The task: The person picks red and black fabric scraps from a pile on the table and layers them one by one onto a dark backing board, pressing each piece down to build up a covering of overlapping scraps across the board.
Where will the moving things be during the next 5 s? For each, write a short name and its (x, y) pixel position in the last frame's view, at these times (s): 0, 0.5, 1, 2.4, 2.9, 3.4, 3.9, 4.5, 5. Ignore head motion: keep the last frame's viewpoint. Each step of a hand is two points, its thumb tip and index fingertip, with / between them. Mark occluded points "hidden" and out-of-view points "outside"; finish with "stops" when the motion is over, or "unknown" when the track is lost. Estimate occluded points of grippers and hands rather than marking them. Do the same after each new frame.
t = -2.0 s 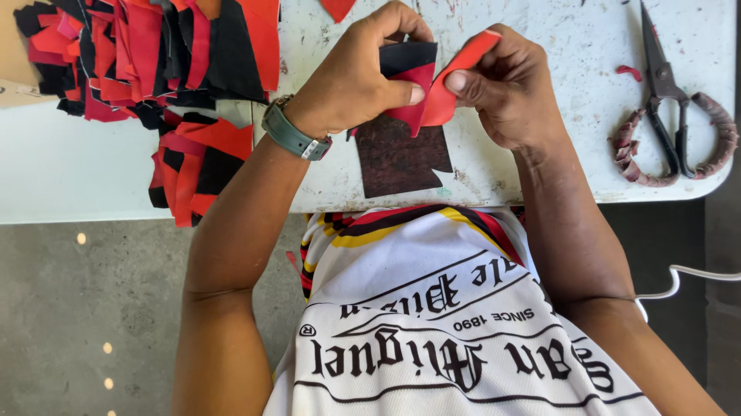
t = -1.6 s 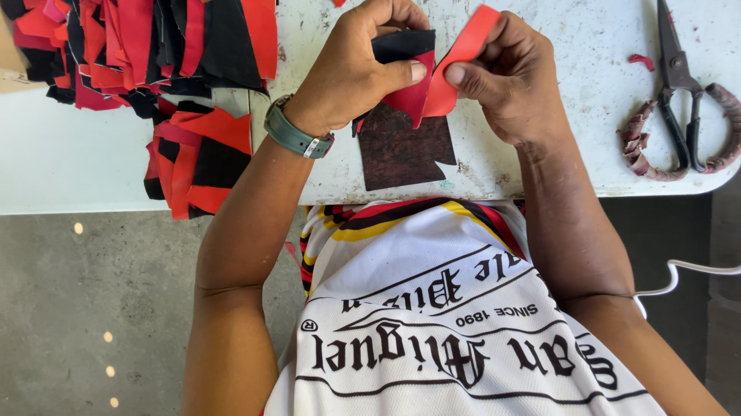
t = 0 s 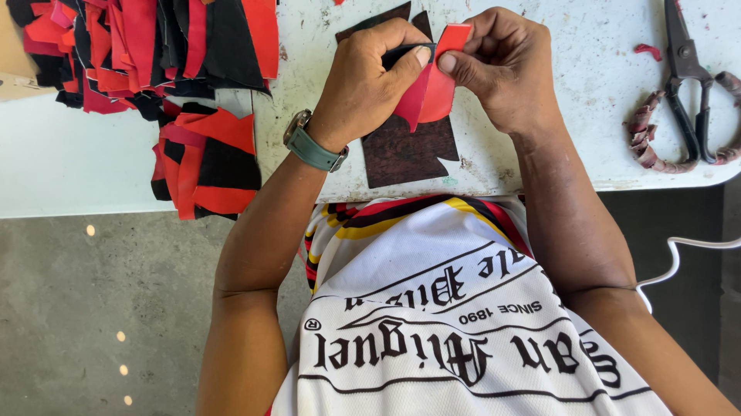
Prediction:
black and crimson fabric patch: (411, 86) (413, 72) (416, 66) (417, 71) (406, 73) (400, 85) (404, 75) (398, 99) (397, 100)
orange-red fabric strip: (443, 69) (440, 83) (447, 54) (438, 42) (425, 19) (432, 32) (437, 44) (444, 79) (443, 64)
left hand: (427, 51)/(428, 50) (430, 58)/(429, 56) (428, 62)/(420, 49) (412, 80)/(405, 61) (409, 79)/(410, 53) (405, 76)/(404, 51) (400, 59)/(388, 34) (403, 78)/(393, 61) (407, 81)/(398, 63)
right hand: (442, 57)/(457, 46) (446, 58)/(444, 57) (446, 69)/(455, 72) (445, 78)/(448, 79) (416, 72)/(424, 32) (403, 52)/(413, 8) (435, 148)/(442, 108) (445, 140)/(457, 98) (412, 124)/(430, 72)

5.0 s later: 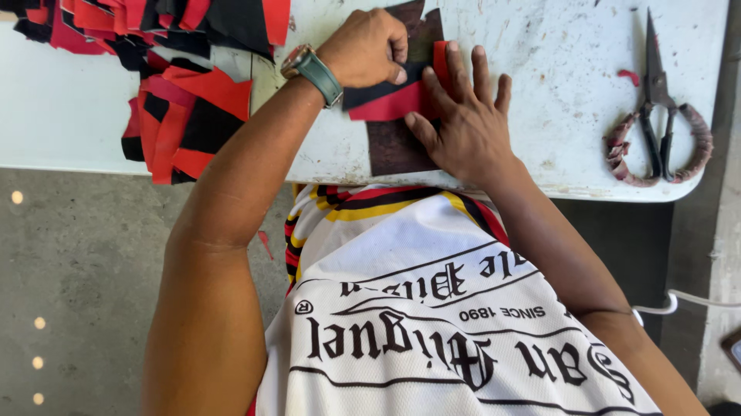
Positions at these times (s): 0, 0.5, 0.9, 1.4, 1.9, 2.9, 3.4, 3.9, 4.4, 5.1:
black and crimson fabric patch: (391, 97) (394, 86) (391, 85) (402, 82) (265, 70) (434, 71) (426, 83) (416, 74) (402, 60) (229, 135)
orange-red fabric strip: (441, 67) (442, 64) (439, 65) (439, 63) outside outside (431, 10) (450, 26) (435, 3) (215, 85)
dark brown backing board: (399, 125) (399, 125) (399, 125) (399, 125) (398, 71) (458, 90) (458, 90) (458, 90) (458, 90) (421, 69)
left hand: (404, 80)/(397, 61) (398, 66)/(390, 52) (358, 67)/(334, 32) (396, 85)/(378, 60) (263, 87)/(223, 51) (401, 75)/(389, 63) (400, 84)/(387, 74) (397, 67)/(391, 47) (380, 52)/(374, 27) (218, 137)/(193, 126)
right hand: (408, 120)/(429, 72) (429, 156)/(434, 109) (417, 141)/(422, 96) (425, 157)/(426, 116) (427, 121)/(440, 83) outside outside (477, 47)/outside (479, 51)/(484, 19) (472, 108)/(475, 57)

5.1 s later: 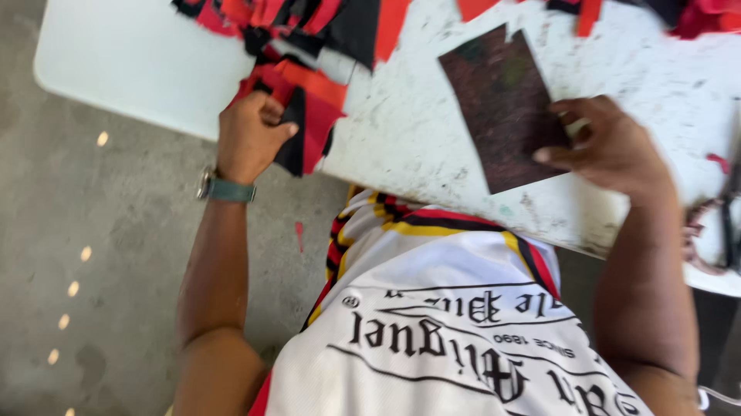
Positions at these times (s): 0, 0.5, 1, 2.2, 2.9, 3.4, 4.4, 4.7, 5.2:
dark brown backing board: (505, 110) (487, 120) stops
orange and black fabric patch: hidden outside outside outside (519, 62) (474, 118) (493, 119) (488, 117) (474, 132)
black fabric scrap: hidden hidden hidden hidden hidden (505, 94) (523, 61) (519, 59) (512, 77)
left hand: (297, 128)/(279, 114) (428, 50)/(412, 37) outside outside (478, 52)/(487, 45) (490, 90)/(484, 77) (481, 91)/(485, 82) (474, 83)/(478, 76) (481, 71)/(474, 61)
right hand: (539, 156)/(555, 110) (521, 126)/(534, 99) (539, 55)/(569, 10) outside (601, 8)/(563, 7) (512, 88)/(491, 70) (573, 45)/(554, 39) (603, 34)/(557, 43) (528, 87)/(525, 59)

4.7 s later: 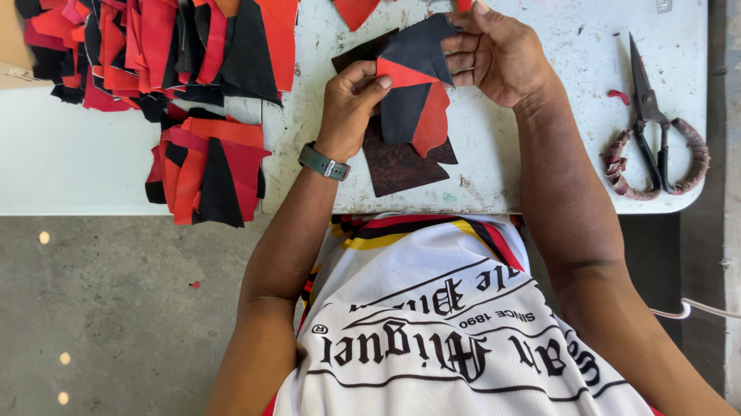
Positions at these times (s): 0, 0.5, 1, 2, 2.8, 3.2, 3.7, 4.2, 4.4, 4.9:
orange and black fabric patch: (411, 109) (403, 126) (409, 129) (413, 130) (412, 124) (413, 122) (412, 122) (409, 126) (399, 124) (379, 113)
black fabric scrap: (421, 46) (419, 66) (489, 22) (420, 72) (423, 61) (424, 61) (424, 61) (423, 66) (425, 71) (430, 106)
left hand: (388, 79)/(390, 72) (391, 67)/(381, 59) (408, 96)/(409, 89) (411, 111)/(412, 100) (410, 103)/(414, 89) (410, 101)/(414, 86) (412, 95)/(409, 85) (396, 68)/(384, 96) (402, 63)/(393, 85) (426, 84)/(411, 78)
right hand: (486, 4)/(451, 22) (436, 71)/(425, 45) outside (456, 62)/(444, 61) (501, 4)/(458, 45) (506, 1)/(440, 43) (443, 70)/(438, 53) (440, 77)/(442, 62) (450, 67)/(445, 58) (462, 30)/(454, 29)

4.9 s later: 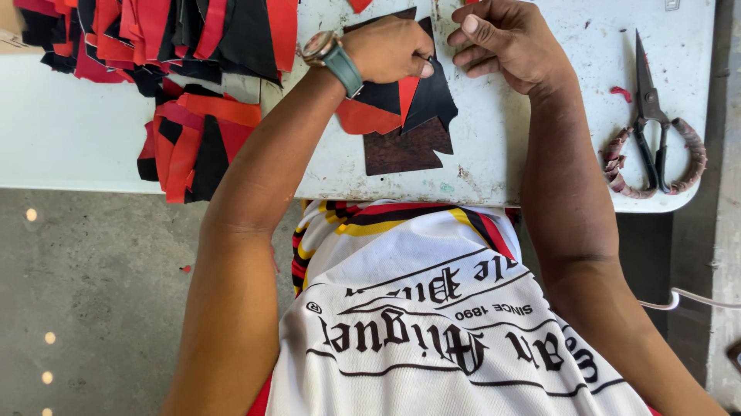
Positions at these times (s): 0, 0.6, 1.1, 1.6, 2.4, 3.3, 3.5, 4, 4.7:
orange and black fabric patch: (380, 102) (385, 89) (388, 105) (386, 106) (391, 106) (391, 91) stops
black fabric scrap: (432, 97) (436, 95) (433, 102) (438, 101) (438, 101) (446, 60) (455, 59) (453, 50) (451, 77)
left hand: (429, 74)/(414, 67) (370, 48)/(368, 50) (409, 94)/(430, 79) (404, 79)/(432, 72) (402, 93)/(397, 55) (410, 67)/(416, 37) (416, 62)/(427, 18) (408, 57)/(390, 28) (434, 62)/(434, 19)
right hand: (468, 20)/(460, 18) (468, 23)/(465, 21) (446, 79)/(442, 62) (459, 52)/(459, 22) (471, 35)/(470, 30) (444, 86)/(436, 43) (448, 71)/(448, 47) (441, 60)/(460, 54) (448, 50)/(468, 45)

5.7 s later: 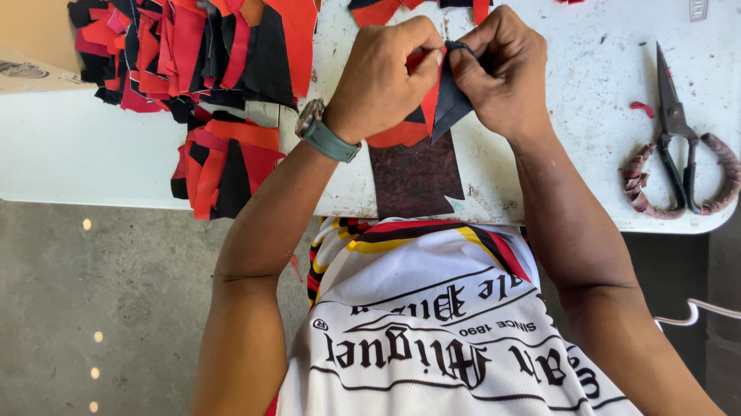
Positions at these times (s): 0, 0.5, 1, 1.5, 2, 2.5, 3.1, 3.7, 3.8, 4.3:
orange and black fabric patch: (412, 113) (410, 119) (405, 119) (433, 24) (441, 19) (421, 31) (422, 38) (413, 28) (409, 33) (411, 50)
black fabric scrap: (452, 95) (460, 107) (452, 91) (521, 22) (504, 29) (492, 45) (496, 42) (492, 46) (491, 48) (491, 63)
left hand: (440, 53)/(434, 51) (433, 93)/(434, 53) (434, 95)/(424, 56) (345, 47)/(377, 71) (458, 51)/(446, 27) (430, 68)/(429, 37) (454, 60)/(444, 42) (434, 68)/(426, 43) (435, 70)/(427, 47) (424, 87)/(421, 66)
right hand: (453, 49)/(470, 57) (449, 92)/(453, 60) (440, 91)/(446, 66) (505, 48)/(507, 11) (480, 45)/(486, 34) (488, 44)/(476, 36) (480, 45)/(476, 53) (471, 72)/(464, 62) (464, 71)/(461, 64) (461, 98)/(455, 91)

